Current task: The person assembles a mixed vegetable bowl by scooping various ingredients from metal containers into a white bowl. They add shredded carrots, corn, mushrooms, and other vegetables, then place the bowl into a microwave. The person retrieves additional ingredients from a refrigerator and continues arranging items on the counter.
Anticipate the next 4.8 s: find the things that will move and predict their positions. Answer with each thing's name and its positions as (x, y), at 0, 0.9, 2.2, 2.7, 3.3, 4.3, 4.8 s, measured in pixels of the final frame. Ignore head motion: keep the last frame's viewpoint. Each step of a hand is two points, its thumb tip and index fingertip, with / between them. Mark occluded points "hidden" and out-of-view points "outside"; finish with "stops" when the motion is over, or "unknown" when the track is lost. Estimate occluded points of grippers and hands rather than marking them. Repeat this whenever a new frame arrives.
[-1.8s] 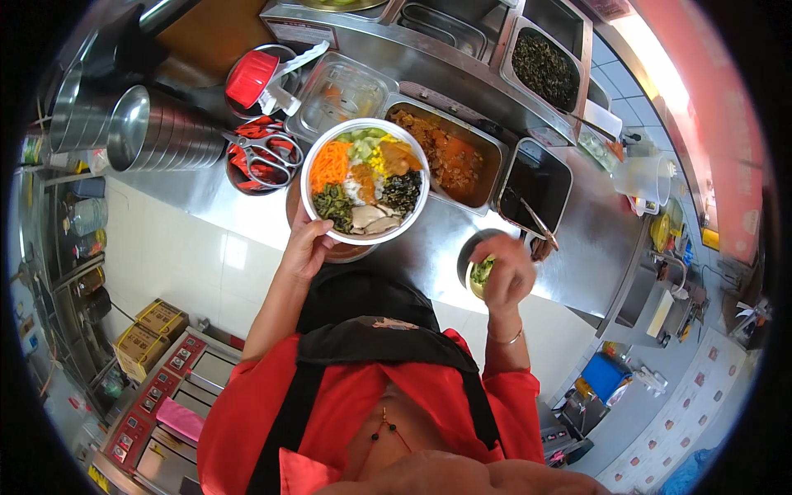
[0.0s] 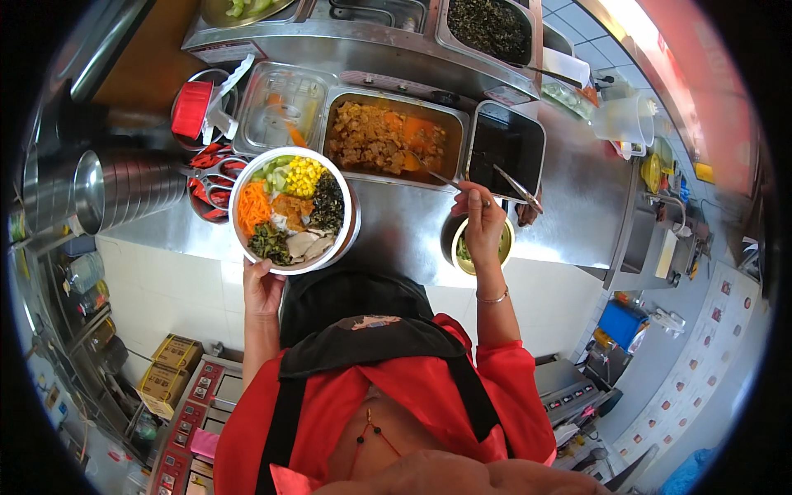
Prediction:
white bowl of mixed vegetables: (291, 210) (317, 176) (275, 212) (284, 207) (286, 203) (305, 194) (317, 184)
long metal serving spoon: (434, 173) (422, 190) (440, 182) (443, 175) (457, 155) (435, 161) (448, 173)
left hand: (267, 261)/(259, 230) (295, 227)/(277, 192) (262, 266)/(251, 236) (266, 260)/(256, 230) (265, 258)/(258, 229) (277, 246)/(270, 213) (290, 236)/(280, 196)
right hand: (472, 191)/(462, 187) (498, 235)/(472, 221) (461, 192)/(454, 188) (463, 182)/(458, 181) (498, 160)/(484, 160) (460, 181)/(451, 174) (490, 221)/(478, 204)

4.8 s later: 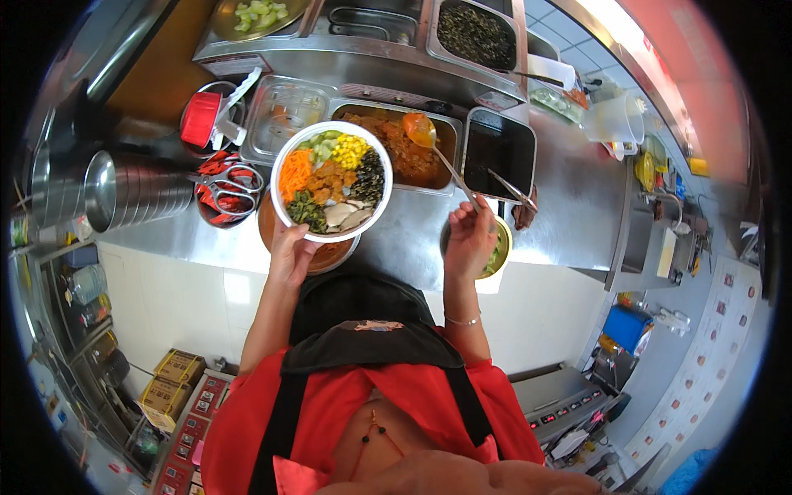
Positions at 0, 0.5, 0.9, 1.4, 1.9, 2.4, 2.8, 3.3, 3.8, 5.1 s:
white bowl of mixed vegetables: (332, 181) (333, 179) (335, 180) (338, 181) (329, 186) (321, 202) (351, 197) (351, 193) (355, 191) (372, 207)
long metal serving spoon: (450, 170) (381, 230) (377, 241) (384, 226) (434, 186) (410, 182) hidden hidden hidden hidden
left hand: (306, 227)/(295, 193) (307, 227)/(297, 193) (308, 228)/(299, 194) (311, 227)/(301, 193) (304, 235)/(289, 201) (297, 251)/(280, 218) (326, 245)/(304, 202) (326, 240)/(305, 200) (330, 236)/(310, 196) (341, 248)/(334, 208)
right hand: (491, 212)/(479, 197) (411, 284)/(403, 275) (409, 292)/(398, 288) (420, 278)/(415, 268) (442, 215)/(441, 203) (418, 213)/(410, 196) (382, 193)/(382, 180) (387, 186)/(387, 178) (385, 186)/(384, 175) (393, 244)/(380, 232)

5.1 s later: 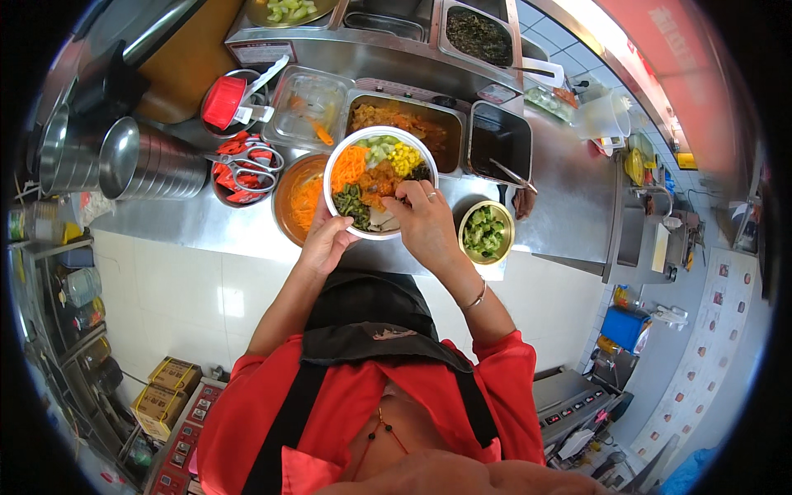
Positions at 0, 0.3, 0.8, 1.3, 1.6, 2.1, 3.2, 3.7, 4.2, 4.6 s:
white bowl of mixed vegetables: (380, 182) (407, 191) (433, 198) (439, 201) (440, 199) (445, 193) (401, 186) (438, 173) (457, 159) (468, 156)
long-handled sauce ladle: (507, 171) (507, 171) (507, 171) (507, 171) (507, 171) (507, 171) (512, 156) (524, 169) (550, 170) (546, 172)
left hand: (351, 219)/(342, 185) (377, 226)/(363, 187) (408, 236)/(389, 198) (416, 240)/(391, 199) (416, 238)/(395, 200) (421, 229)/(400, 191) (389, 229)/(368, 201) (418, 208)/(402, 178) (437, 189)/(422, 160) (449, 185)/(431, 152)
right hand: (403, 213)/(391, 201) (426, 163)/(413, 153) (443, 177)/(433, 171) (453, 176)/(436, 168) (458, 171)/(447, 165) (472, 163)/(461, 157) (527, 154)/(518, 153) (553, 179)/(542, 176) (583, 185)/(572, 180) (586, 191)/(574, 188)

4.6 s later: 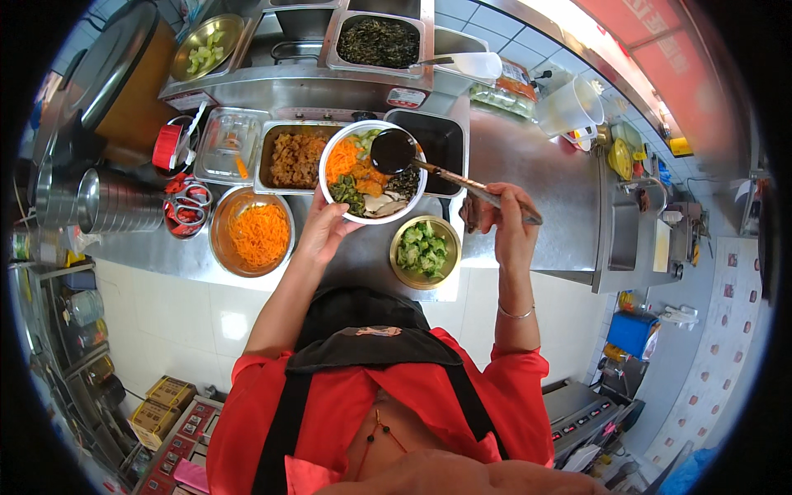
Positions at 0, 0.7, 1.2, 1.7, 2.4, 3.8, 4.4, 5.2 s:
white bowl of mixed vegetables: (372, 172) (375, 169) (376, 168) (384, 185) (410, 327) (446, 342) (509, 344) (478, 233)
long-handled sauce ladle: (452, 177) (474, 177) (438, 209) (509, 157) (451, 178) hidden hidden hidden
black microwave door: hidden hidden hidden hidden hidden (468, 235) (471, 290) (471, 290)
left hand: (346, 207)/(335, 174) (349, 204)/(338, 172) (351, 203)/(340, 170) (356, 222)/(341, 192) (383, 350)/(358, 316) (448, 367)/(432, 357) (506, 363)/(490, 347) (477, 214)/(467, 207)
right hand: (508, 191)/(492, 190) (497, 279)/(493, 271) (460, 280)/(456, 271) (558, 187)/(543, 180) (465, 211)/(463, 201) (515, 230)/(512, 228) (523, 281)/(517, 278) (521, 285)/(519, 280)

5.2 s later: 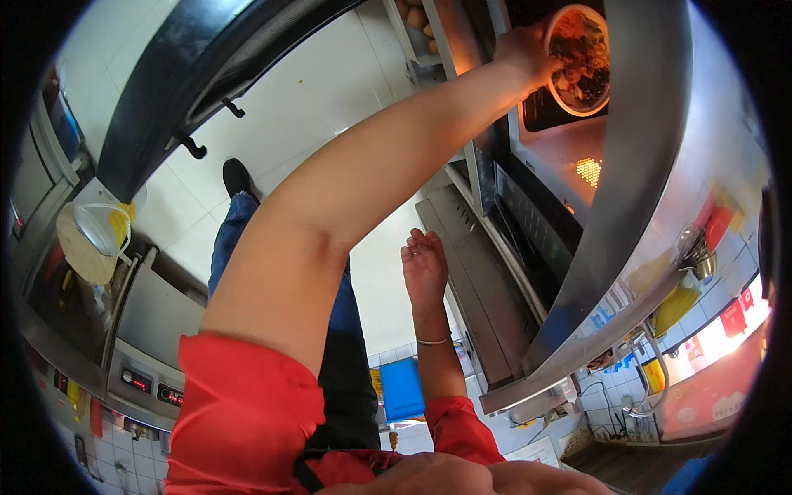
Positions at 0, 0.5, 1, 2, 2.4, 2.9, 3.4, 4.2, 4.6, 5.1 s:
black microwave door: (217, 56) (290, 67) (540, 155) (540, 155) (540, 155) (540, 155) (540, 155) (540, 155) hidden hidden
left hand: (558, 64)/(553, 40) (144, 148)/(176, 101) (206, 269)/(217, 251) (378, 174)/(391, 174) (310, 235)/(319, 237) (244, 284)/(251, 284) (236, 284)/(243, 283) (231, 288)/(239, 280) (198, 352)/(180, 299) (24, 274)/(26, 201)
right hand: (423, 246)/(429, 236) (320, 246)/(306, 235) (469, 180)/(471, 161) (367, 232)/(372, 207) (504, 195)/(503, 201) (512, 196)/(499, 200) (513, 192)/(501, 200) (375, 226)/(392, 206) (400, 375)/(419, 350) unknown

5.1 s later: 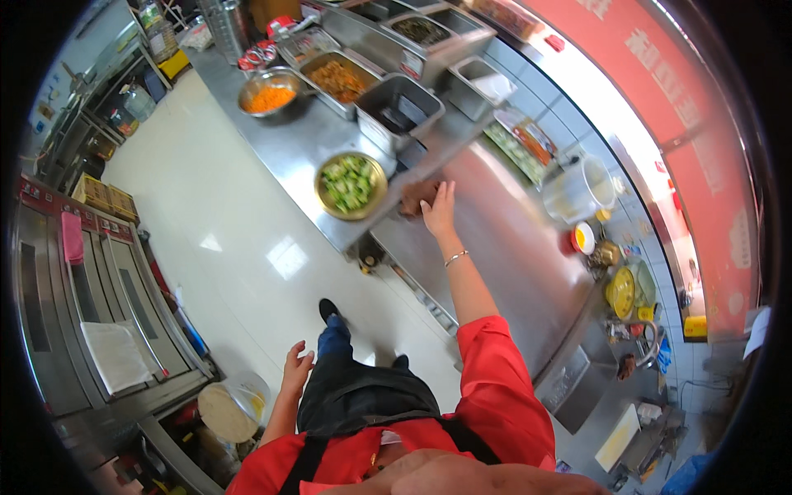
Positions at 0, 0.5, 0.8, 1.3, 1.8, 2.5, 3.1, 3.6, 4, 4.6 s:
brown cloth: (418, 198) (382, 240) (359, 236) (441, 220) (436, 214) stops
steel bowl of shredded carrots: (271, 93) (271, 93) (271, 93) (271, 93) (271, 93) (279, 82) (287, 56) (280, 50) stops
left hand: (312, 354)/(303, 342) (350, 223)/(367, 234) (373, 201)/(392, 203) (314, 159)/(336, 169) (173, 163)/(181, 166) (230, 83)/(237, 85) (237, 51)/(246, 56) (232, 49)/(244, 53) (231, 55)/(240, 60) (231, 52)/(239, 59)
right hand: (425, 202)/(440, 183) (387, 223)/(392, 217) (363, 213)/(362, 199) (445, 198)/(453, 198) (287, 121)/(292, 132) (284, 86)/(283, 92) (286, 60)/(288, 63) (265, 18)/(270, 9) stops

